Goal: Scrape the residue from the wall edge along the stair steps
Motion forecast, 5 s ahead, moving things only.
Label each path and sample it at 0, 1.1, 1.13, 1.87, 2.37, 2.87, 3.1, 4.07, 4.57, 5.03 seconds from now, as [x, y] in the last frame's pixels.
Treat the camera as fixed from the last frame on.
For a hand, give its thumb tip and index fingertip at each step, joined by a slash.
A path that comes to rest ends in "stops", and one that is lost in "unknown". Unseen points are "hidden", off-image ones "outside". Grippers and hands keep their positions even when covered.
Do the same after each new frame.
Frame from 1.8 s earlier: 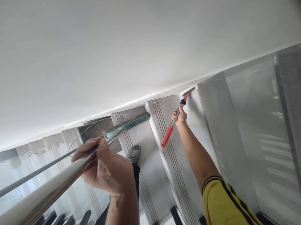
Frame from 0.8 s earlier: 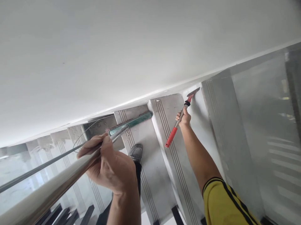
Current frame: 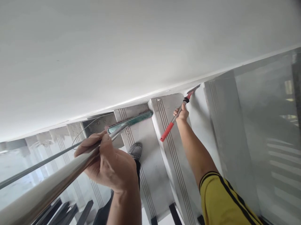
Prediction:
red-handled scraper: [180, 111] [187, 123] [188, 123] [184, 119] [179, 112] [181, 119] [177, 114] [178, 117] [180, 116] [182, 116]
green broom with metal pole: [87, 156] [92, 156] [92, 156] [90, 160] [85, 159] [78, 156] [74, 156] stops
left hand: [111, 138]/[99, 145] [114, 138]/[105, 147] [114, 138]/[105, 147] [111, 143]/[99, 150] [110, 143]/[95, 150] [95, 139]/[89, 144] [92, 136]/[88, 142] [90, 136]/[85, 141] [89, 138]/[89, 147] [89, 139]/[89, 147]
right hand: [184, 104]/[180, 112] [186, 113]/[188, 117] [186, 112]/[188, 116] [183, 104]/[184, 109] [182, 103]/[184, 107] [182, 102]/[183, 107] [182, 102]/[182, 106] [181, 102]/[181, 107] [185, 103]/[185, 108] [184, 101]/[185, 108]

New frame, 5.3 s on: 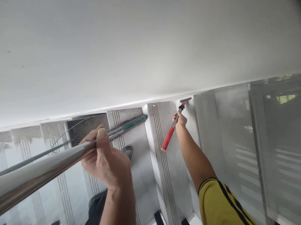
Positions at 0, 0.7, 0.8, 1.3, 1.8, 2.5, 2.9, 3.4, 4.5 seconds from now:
red-handled scraper: [175, 122] [174, 120] [175, 123] [175, 130] [171, 122] [167, 115] [167, 114] stops
green broom with metal pole: [88, 147] [88, 145] [90, 145] [92, 145] [101, 149] [98, 149] [95, 149] [98, 148] [92, 152]
left hand: [102, 132]/[102, 137] [104, 129]/[102, 134] [105, 129]/[102, 134] [106, 130]/[105, 136] [116, 135]/[112, 140] [113, 135]/[108, 140] [110, 134]/[107, 139] [112, 134]/[109, 139] [107, 135]/[104, 140]
right hand: [177, 108]/[177, 114] [178, 108]/[178, 114] [178, 110]/[178, 115] [180, 115]/[178, 120] [176, 114]/[174, 119] [178, 108]/[172, 113] [178, 106]/[172, 112] stops

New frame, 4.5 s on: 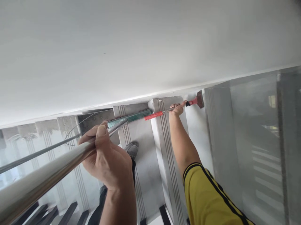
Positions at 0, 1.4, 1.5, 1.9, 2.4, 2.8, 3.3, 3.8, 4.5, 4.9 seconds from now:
red-handled scraper: [173, 109] [178, 125] [185, 129] [183, 122] [181, 124] [182, 124] [179, 118] [179, 118] [180, 119] [181, 125]
green broom with metal pole: [88, 147] [89, 149] [91, 148] [95, 148] [89, 146] [90, 148] [91, 151] [88, 147] stops
left hand: [106, 130]/[102, 135] [108, 132]/[103, 138] [108, 132]/[104, 138] [112, 132]/[105, 140] [107, 129]/[103, 135] [109, 132]/[104, 138] [110, 134]/[105, 140] [107, 132]/[101, 138] stops
right hand: [187, 101]/[179, 106] [180, 113]/[181, 117] [183, 116]/[185, 120] [183, 111]/[185, 115] [181, 109]/[183, 114] [181, 110]/[183, 114] [180, 107]/[182, 111] [180, 106]/[183, 109] [181, 107]/[186, 109] [182, 113]/[186, 116]

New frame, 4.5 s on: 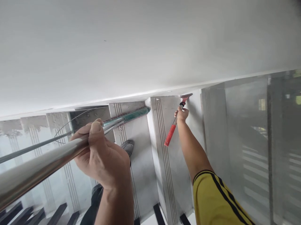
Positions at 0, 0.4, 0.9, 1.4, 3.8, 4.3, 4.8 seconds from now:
red-handled scraper: [176, 118] [177, 124] [176, 118] [176, 119] [165, 119] [161, 121] [153, 195]
green broom with metal pole: [82, 143] [85, 143] [91, 142] [97, 147] hidden [108, 130] outside
left hand: [102, 127]/[97, 135] [103, 127]/[97, 132] [108, 128]/[101, 132] [113, 133]/[105, 138] unknown
right hand: [178, 106]/[182, 109] [179, 112]/[182, 115] [177, 109]/[181, 112] [177, 110]/[181, 113] [168, 108]/[170, 104] [165, 109]/[167, 105] [157, 170]/[156, 165]

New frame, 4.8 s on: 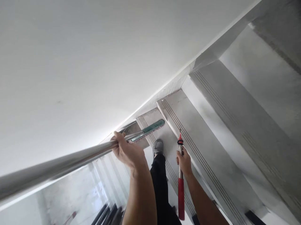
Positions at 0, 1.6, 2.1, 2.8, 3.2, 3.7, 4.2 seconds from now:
red-handled scraper: [181, 170] outside [185, 184] [160, 123] [155, 118] [165, 103] [169, 108]
green broom with metal pole: [113, 146] hidden hidden [94, 149] stops
right hand: [177, 151]/[178, 149] [191, 200]/[195, 194] [181, 166]/[184, 163] [157, 114]/[160, 113] [153, 113]/[155, 112] [163, 99]/[164, 97] [167, 99]/[169, 96]

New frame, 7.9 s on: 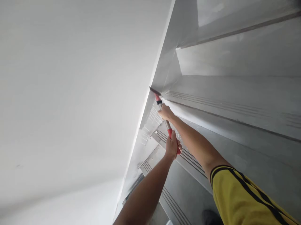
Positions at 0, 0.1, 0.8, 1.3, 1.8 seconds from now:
red-handled scraper: [167, 122] [168, 117] [164, 134] [165, 130] [165, 127]
left hand: [174, 130]/[177, 140] [174, 129]/[177, 138] [170, 142]/[172, 152] [171, 139]/[172, 148] [171, 138]/[174, 148]
right hand: [160, 112]/[162, 108] [160, 109]/[162, 106] [159, 123]/[160, 120] [158, 119]/[159, 116] [158, 119]/[160, 116]

